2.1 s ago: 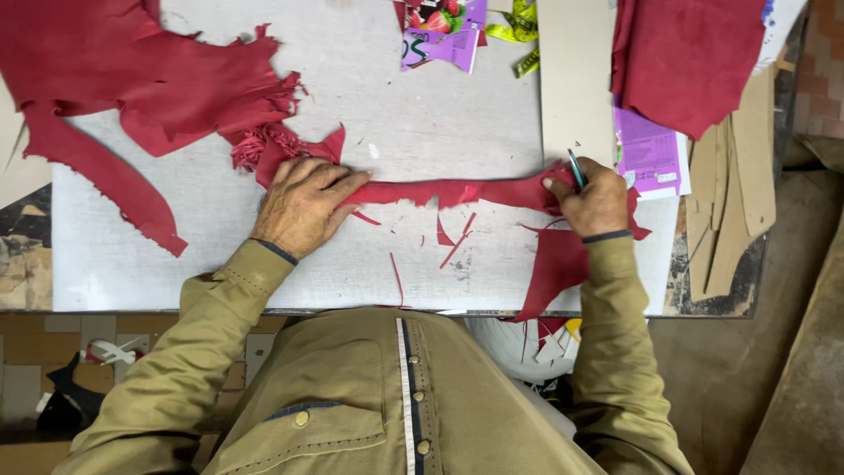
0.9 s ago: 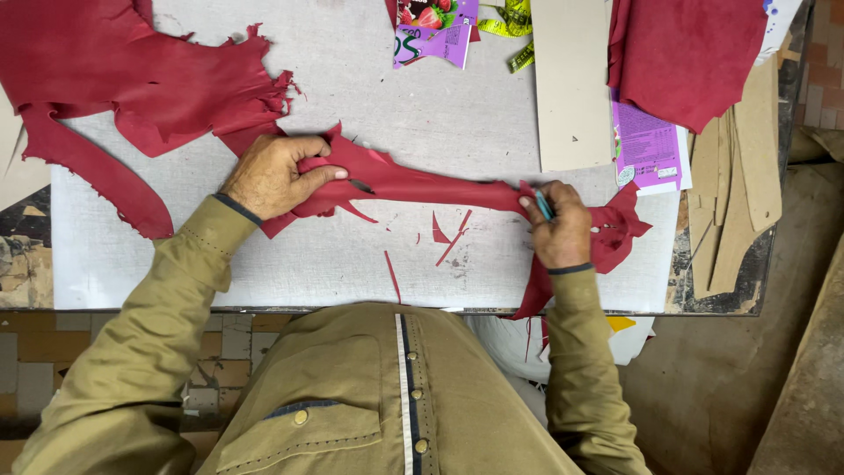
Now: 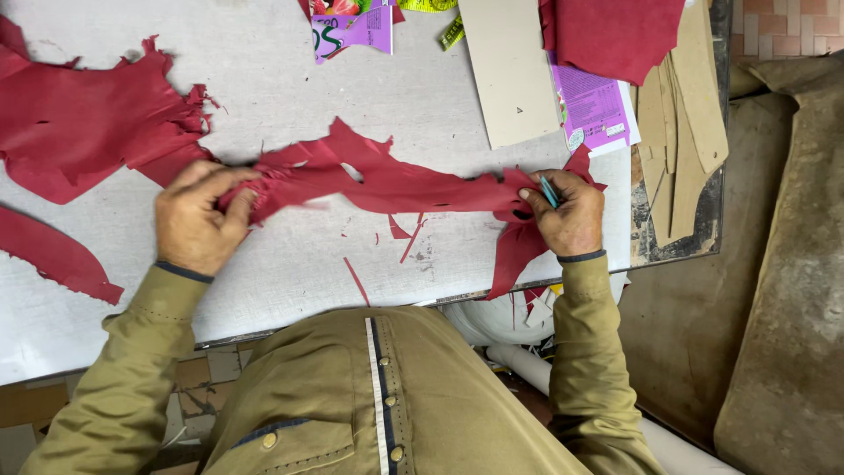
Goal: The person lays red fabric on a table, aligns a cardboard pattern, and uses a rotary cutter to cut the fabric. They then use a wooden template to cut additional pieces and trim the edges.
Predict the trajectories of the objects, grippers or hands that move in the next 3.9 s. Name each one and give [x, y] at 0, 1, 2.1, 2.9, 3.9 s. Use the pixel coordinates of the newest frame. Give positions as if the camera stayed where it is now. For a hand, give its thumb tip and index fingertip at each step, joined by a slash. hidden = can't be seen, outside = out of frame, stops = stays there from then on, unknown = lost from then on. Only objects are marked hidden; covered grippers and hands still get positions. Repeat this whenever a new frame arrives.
long ragged red leather strip: [389, 182] [358, 181] [355, 163] [358, 173] [358, 173]
blue utility knife: [549, 193] [496, 167] stops
irregular red leather piece: [534, 235] [541, 219] stops
long curved cardboard pattern: [700, 92] [700, 92] [700, 92] [696, 75] [707, 95]
left hand: [252, 193]/[254, 172] [291, 155]/[269, 155] [369, 261]/[348, 170] [369, 245]/[353, 173] [367, 241]/[352, 177]
right hand: [520, 194]/[530, 180] [389, 244]/[435, 168] [340, 292]/[356, 194] [666, 150]/[714, 110] [669, 185]/[704, 151]

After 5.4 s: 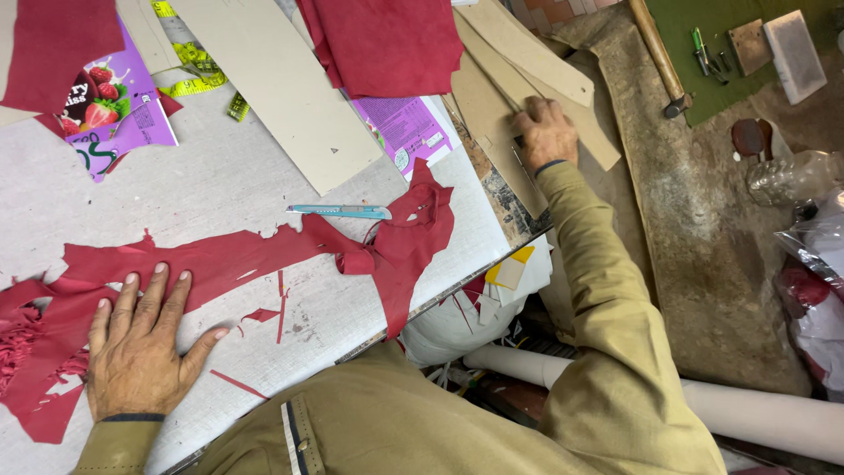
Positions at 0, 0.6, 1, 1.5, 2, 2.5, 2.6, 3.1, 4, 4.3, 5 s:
blue utility knife: [340, 211] [340, 211] [340, 211] [340, 211] [340, 211] [340, 211] [340, 211] [340, 211] [327, 175] [329, 193] [334, 234]
brown rectangular template with handwriting: hidden [487, 159] [482, 150] [524, 142] [180, 275] [175, 261] [173, 263] [182, 265] [196, 261] [152, 263] [191, 265]
long tapered cardboard pattern: [554, 106] [525, 122] stops
left hand: [226, 333]/[186, 274] [228, 330]/[187, 274] [214, 319]/[159, 276] [195, 312]/[152, 280] [145, 315]/[102, 274] [132, 302]/[86, 263] [132, 301]/[82, 268] [143, 296]/[86, 266] [174, 289]/[148, 264] [161, 285]/[147, 270] [163, 295]/[146, 251]
right hand: [518, 119]/[508, 96] [473, 163]/[481, 142] [492, 168]/[492, 161] [547, 207]/[543, 207] [241, 290]/[237, 289] [247, 287]/[247, 258] [253, 282]/[247, 257] [257, 286]/[254, 263] [341, 185]/[321, 167] [183, 247]/[137, 232] [349, 238]/[329, 228]

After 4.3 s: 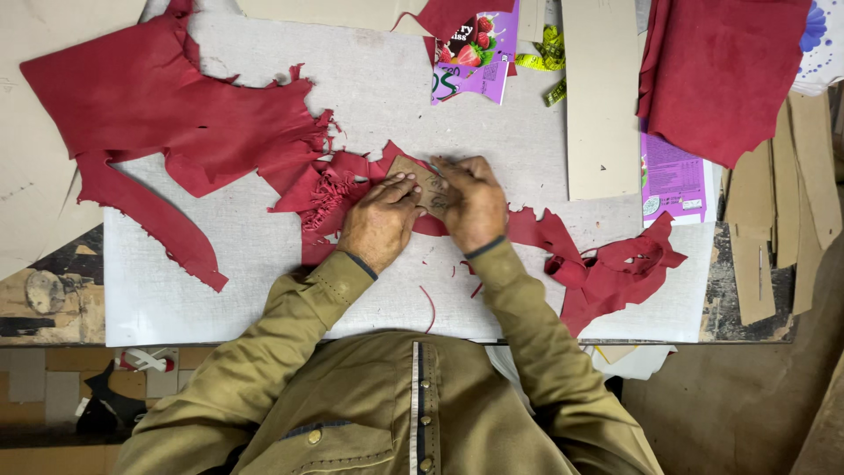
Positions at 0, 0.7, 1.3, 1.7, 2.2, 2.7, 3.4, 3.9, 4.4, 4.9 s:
blue utility knife: [584, 207] [562, 241] [500, 254] [494, 252] [490, 238] [454, 218] [453, 192] [452, 171] [474, 169] [494, 168]
brown rectangular template with handwriting: [429, 187] [450, 205] [459, 206] [445, 195] [445, 189] [446, 189] [448, 194] [446, 191] [456, 196] [430, 253]
left hand: [426, 208]/[420, 190] [420, 215]/[428, 176] [415, 214]/[446, 186] [389, 177]/[408, 157] [387, 183]/[409, 153] [405, 157]/[447, 175] [416, 173]/[440, 178] [448, 225]/[471, 198] [453, 225]/[468, 196] [433, 280]/[448, 265]
right hand: [455, 187]/[436, 160] [576, 252]/[567, 235] [492, 253]/[503, 233] [487, 242]/[506, 218] [480, 232]/[496, 208] [466, 228]/[456, 208] [492, 246]/[475, 222] [472, 181]/[444, 163] [430, 141]/[401, 142] [462, 184]/[468, 162]

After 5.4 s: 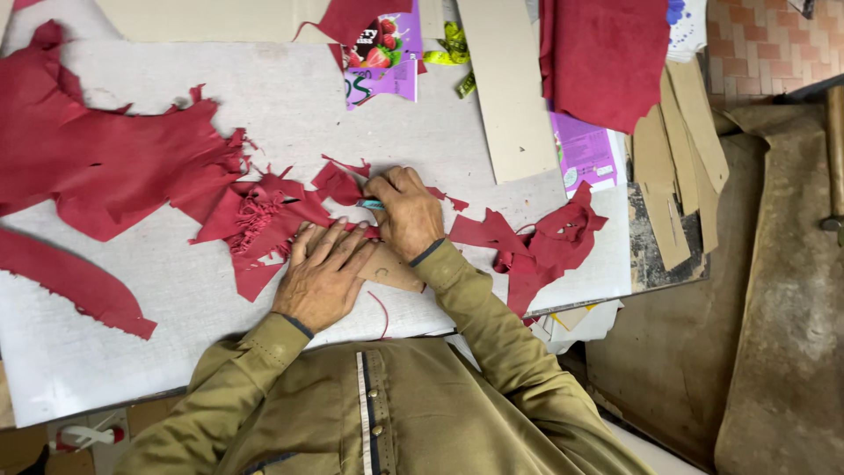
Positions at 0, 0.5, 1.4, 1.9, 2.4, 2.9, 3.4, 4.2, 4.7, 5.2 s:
long ragged red leather strip: [297, 211] [297, 211] [326, 241] [327, 234] [350, 227] [390, 186] [390, 186] [390, 186] [346, 184] [304, 187]
blue utility knife: [372, 205] [633, 164] [598, 242] [547, 236] [444, 218] [476, 250] [547, 230] [534, 219] stops
brown rectangular template with handwriting: [382, 264] [393, 264] [373, 128] stops
irregular red leather piece: [550, 244] [550, 244] [546, 261] [489, 249] [281, 226] [392, 245] [453, 259] [434, 262] [431, 279] [431, 279]
rectangular red leather piece: [350, 187] [593, 127] [586, 138] stops
left hand: [361, 278]/[370, 242] [365, 267]/[390, 248] [201, 223]/[203, 204] [487, 273]/[465, 219] [301, 209]/[278, 191] [365, 250]/[350, 215] [397, 263]/[368, 242] [365, 235]/[354, 228] [318, 216]/[297, 190] [250, 219]/[253, 184]
right hand: [374, 204]/[374, 189] [602, 154]/[624, 149] [556, 245]/[595, 233] [500, 244]/[517, 222] [434, 213]/[426, 200] [450, 258]/[446, 240] [509, 224]/[529, 207] [415, 308]/[464, 229] [373, 237]/[369, 216] [424, 79]/[422, 70]

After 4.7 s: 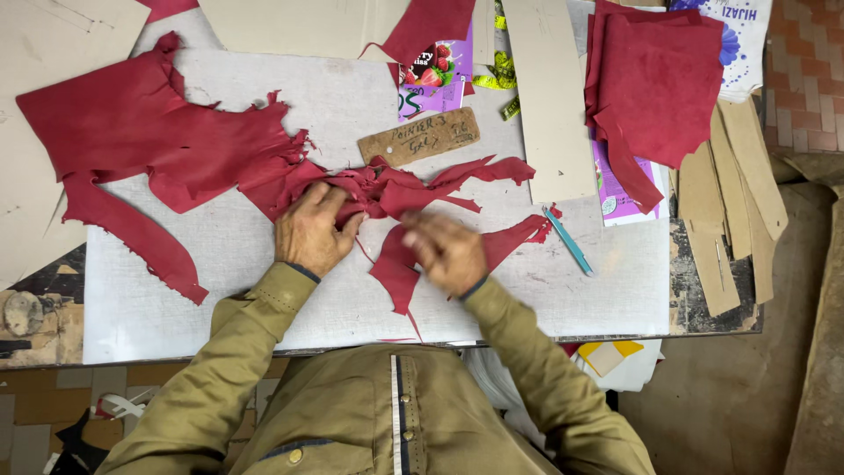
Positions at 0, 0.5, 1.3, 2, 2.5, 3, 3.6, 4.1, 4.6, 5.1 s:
long ragged red leather strip: [389, 189] [351, 186] stops
blue utility knife: [567, 240] [567, 240] [567, 240] [555, 225] [507, 221] [442, 204] [478, 235] [504, 257] [500, 261] [511, 266]
brown rectangular template with handwriting: [418, 139] [424, 142] [433, 252] [437, 252] [438, 252] [434, 250] [416, 243] [448, 253] [448, 254] [435, 251]
left hand: [360, 215]/[344, 189] [301, 209]/[307, 177] [386, 264]/[380, 231] [418, 272]/[429, 256] [416, 279]/[426, 259] [411, 274]/[423, 263] [406, 274]/[416, 262] [406, 275]/[428, 250] [404, 275]/[430, 251] [395, 244]/[448, 248]
right hand: [407, 238]/[406, 219] [470, 98]/[470, 91] [476, 280]/[483, 267] [547, 247]/[566, 229] [508, 233]/[503, 214] [448, 220]/[434, 197] [432, 244]/[420, 227] [500, 267]/[508, 253] [499, 267]/[502, 248] [440, 287]/[420, 272]

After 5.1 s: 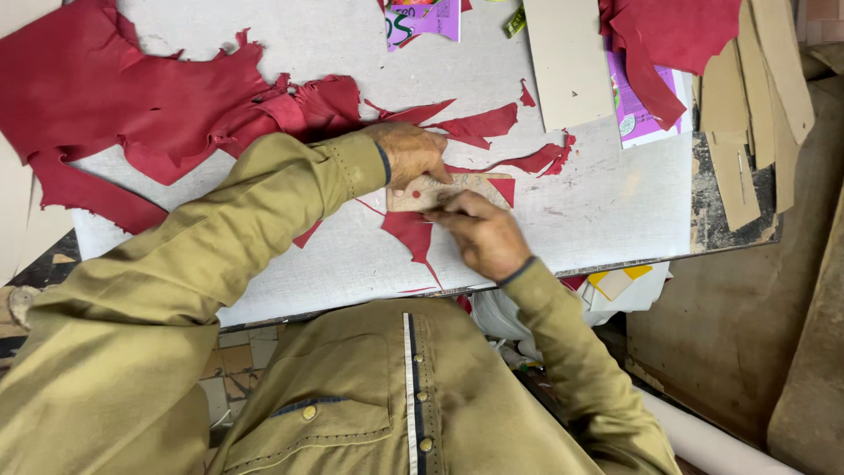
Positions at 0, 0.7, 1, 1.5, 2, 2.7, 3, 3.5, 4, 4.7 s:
long ragged red leather strip: [323, 108] [323, 108] [323, 108] [323, 108] [323, 108] [323, 108] [323, 108] [323, 108] [323, 108] [470, 110]
blue utility knife: [527, 200] [545, 206] [517, 221] [446, 251] [400, 198] [456, 184] [576, 210] [672, 87] [549, 162] [613, 105]
brown rectangular template with handwriting: [446, 193] [450, 194] [448, 191] [427, 166] [385, 124] [385, 124] [385, 124] [385, 124] [385, 124] [445, 149]
irregular red leather piece: [470, 217] [470, 217] [470, 217] [470, 217] [470, 217] [432, 199] [522, 171] [639, 80] [707, 146] [707, 146]
small pointed red leather scrap: [410, 235] [410, 235] [410, 235] [410, 235] [410, 235] [410, 235] [410, 235] [420, 244] [473, 210] [487, 245]
left hand: [403, 189]/[459, 188] [417, 184]/[451, 191] [397, 196]/[413, 186] [397, 177]/[386, 160] [384, 202]/[397, 161] [413, 237]/[417, 178] [415, 234]/[416, 179] [436, 249]/[433, 233] [485, 216]/[492, 213] [414, 178]/[411, 116]
right hand: [456, 229]/[434, 216] [558, 215]/[542, 205] [516, 237]/[517, 221] [445, 261]/[448, 245] [393, 198]/[400, 168] [448, 203]/[457, 178] [549, 182]/[565, 184] [639, 85]/[663, 70] [534, 169]/[536, 145] [607, 112]/[600, 97]

